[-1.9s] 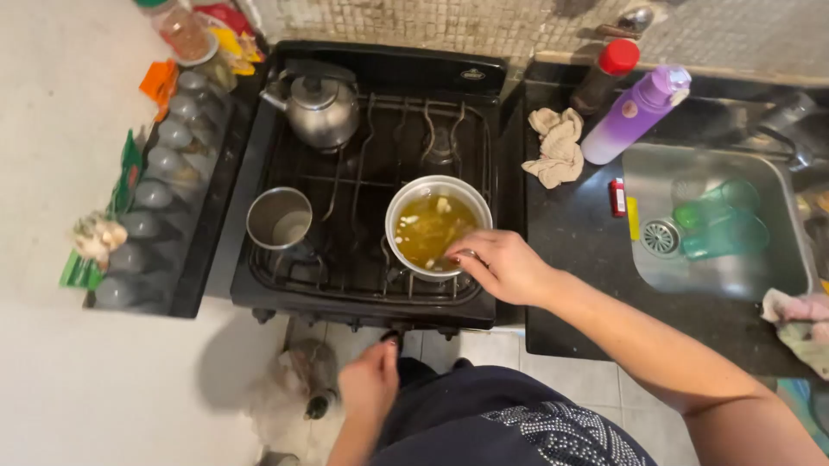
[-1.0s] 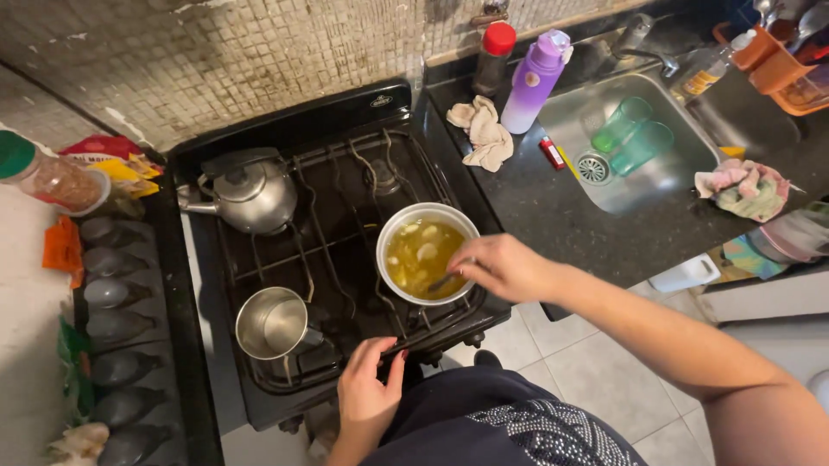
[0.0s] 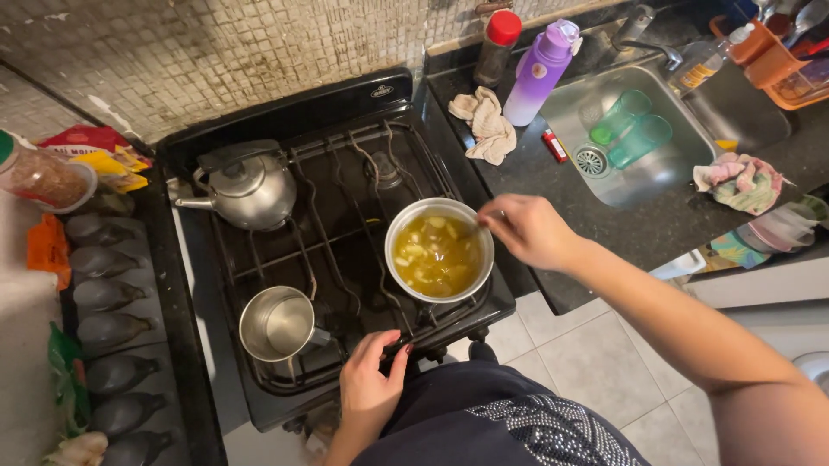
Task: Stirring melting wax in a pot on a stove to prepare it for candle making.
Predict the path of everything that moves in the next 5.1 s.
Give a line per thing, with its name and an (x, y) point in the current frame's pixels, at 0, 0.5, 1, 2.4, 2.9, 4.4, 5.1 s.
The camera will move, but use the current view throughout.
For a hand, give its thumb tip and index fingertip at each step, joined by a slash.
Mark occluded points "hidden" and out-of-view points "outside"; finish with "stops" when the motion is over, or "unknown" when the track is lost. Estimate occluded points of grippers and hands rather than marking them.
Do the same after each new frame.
metal table knife: (477, 227) (466, 280) (457, 223) (468, 250) (477, 265) (461, 284) (463, 279)
left hand: (406, 347)/(396, 332) (409, 345)/(399, 330) (423, 326)/(421, 320) stops
right hand: (486, 226)/(481, 222) (475, 279)/(469, 275) (470, 228)/(462, 222) (475, 253)/(468, 248) (486, 265)/(483, 260) (465, 286)/(463, 279) (472, 282)/(467, 276)

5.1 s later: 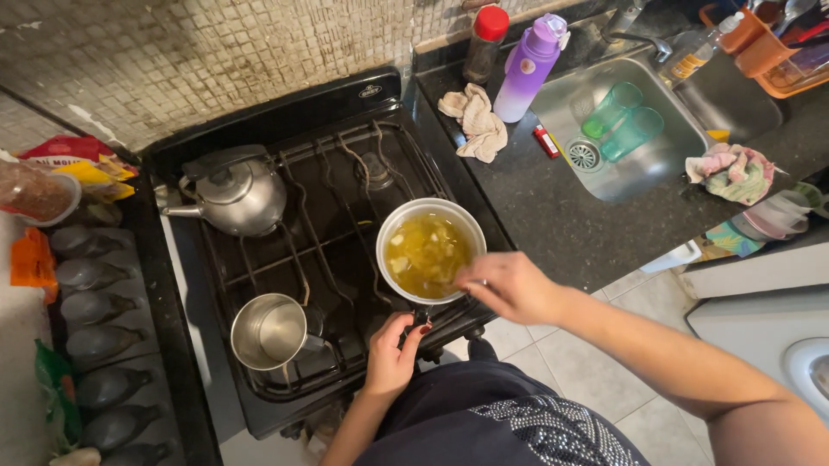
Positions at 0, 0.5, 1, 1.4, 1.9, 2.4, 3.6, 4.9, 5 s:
metal table knife: (460, 282) (464, 234) (457, 258) (464, 272) (464, 234) (464, 258) (464, 271) (474, 256) (470, 277)
right hand: (469, 285)/(463, 279) (477, 235)/(469, 228) (476, 262)/(468, 257) (478, 274)/(469, 269) (482, 242)/(475, 234) (480, 266)/(473, 261) (479, 275)/(473, 268) (484, 256)/(478, 251) (478, 280)/(473, 274)

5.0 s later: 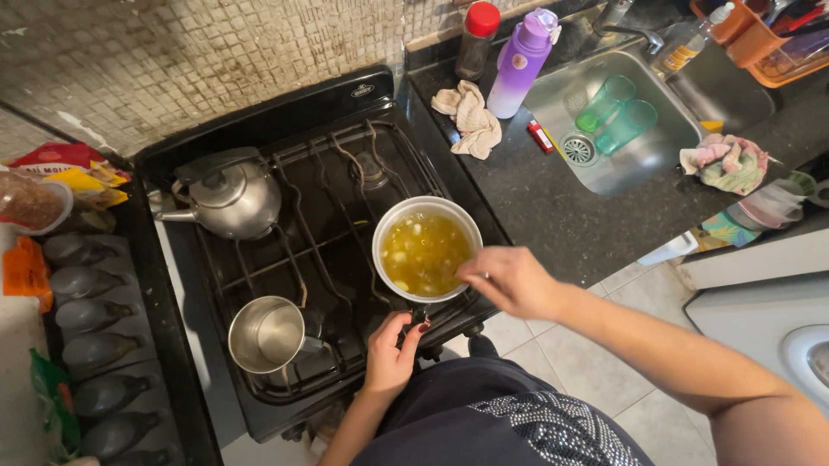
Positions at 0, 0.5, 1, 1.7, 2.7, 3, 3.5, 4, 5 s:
metal table knife: (462, 276) (467, 244) (461, 246) (470, 241) (459, 282) (461, 250) (456, 274) (459, 266) (462, 264)
right hand: (471, 278)/(465, 272) (479, 245)/(471, 238) (478, 253)/(473, 248) (481, 249)/(476, 244) (472, 283)/(467, 276) (476, 255)/(470, 250) (472, 279)/(466, 274) (477, 269)/(470, 262) (477, 270)/(469, 263)

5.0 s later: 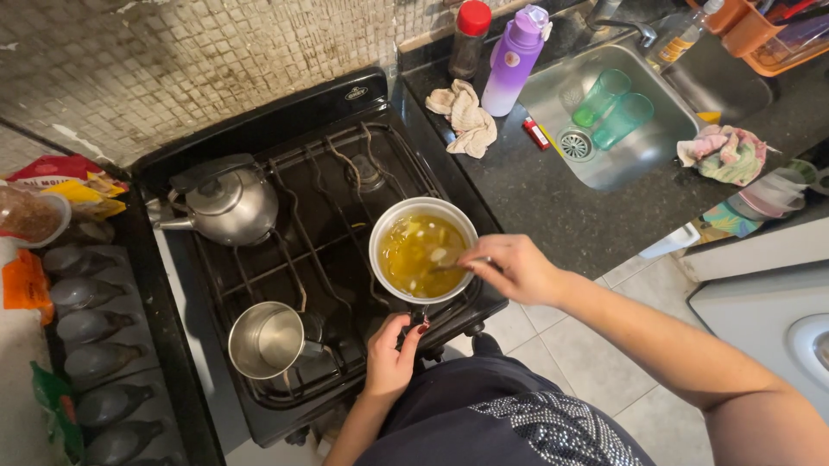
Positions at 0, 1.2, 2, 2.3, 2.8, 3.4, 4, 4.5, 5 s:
metal table knife: (456, 265) (457, 266) (449, 279) (460, 249) (426, 229) (402, 218) (411, 216) (399, 255) (382, 230)
right hand: (471, 271)/(464, 264) (465, 268)/(458, 262) (461, 281)/(452, 274) (479, 244)/(474, 243) (442, 200)/(437, 203) (409, 201)/(408, 199) (417, 201)/(418, 200) (405, 239)/(402, 231) (379, 225)/(379, 218)

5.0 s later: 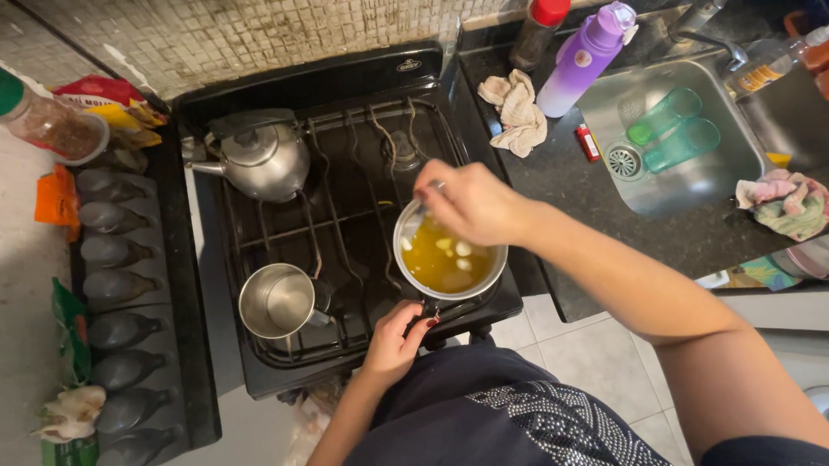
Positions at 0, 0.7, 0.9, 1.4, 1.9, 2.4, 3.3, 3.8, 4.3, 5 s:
metal table knife: (424, 207) (501, 224) (487, 229) (475, 206) (465, 197) (489, 214) (453, 221) (451, 193) (451, 199) (464, 191)
right hand: (422, 201)/(423, 194) (517, 216)/(529, 211) (514, 207)/(524, 206) (502, 184)/(505, 182) (462, 184)/(470, 174) (508, 192)/(517, 187) (466, 203)/(476, 194) (452, 170)/(463, 162) (444, 183)/(452, 175) (461, 173)/(471, 166)

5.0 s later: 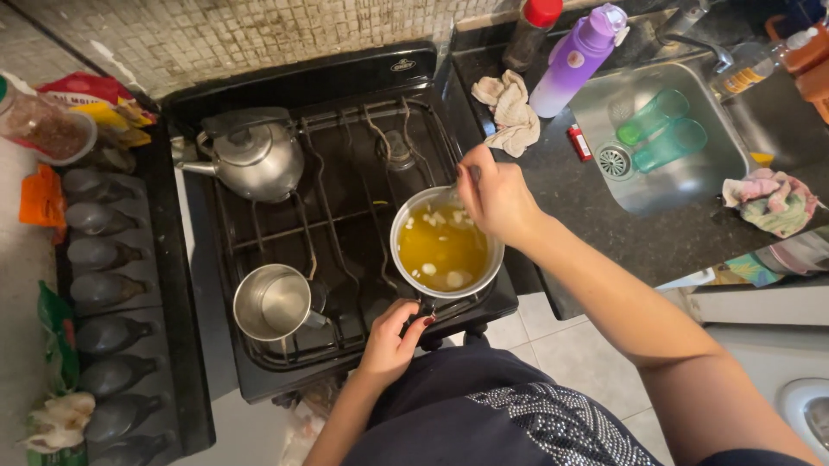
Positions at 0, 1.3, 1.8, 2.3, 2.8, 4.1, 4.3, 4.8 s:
metal table knife: (462, 192) (492, 211) (483, 217) (442, 251) (486, 245) (489, 271) (486, 269) (484, 223)
right hand: (460, 174)/(470, 166) (510, 194)/(522, 188) (509, 193)/(520, 185) (449, 262)/(447, 251) (516, 233)/(508, 223) (516, 255)/(515, 262) (517, 249)/(513, 252) (495, 223)/(490, 217)

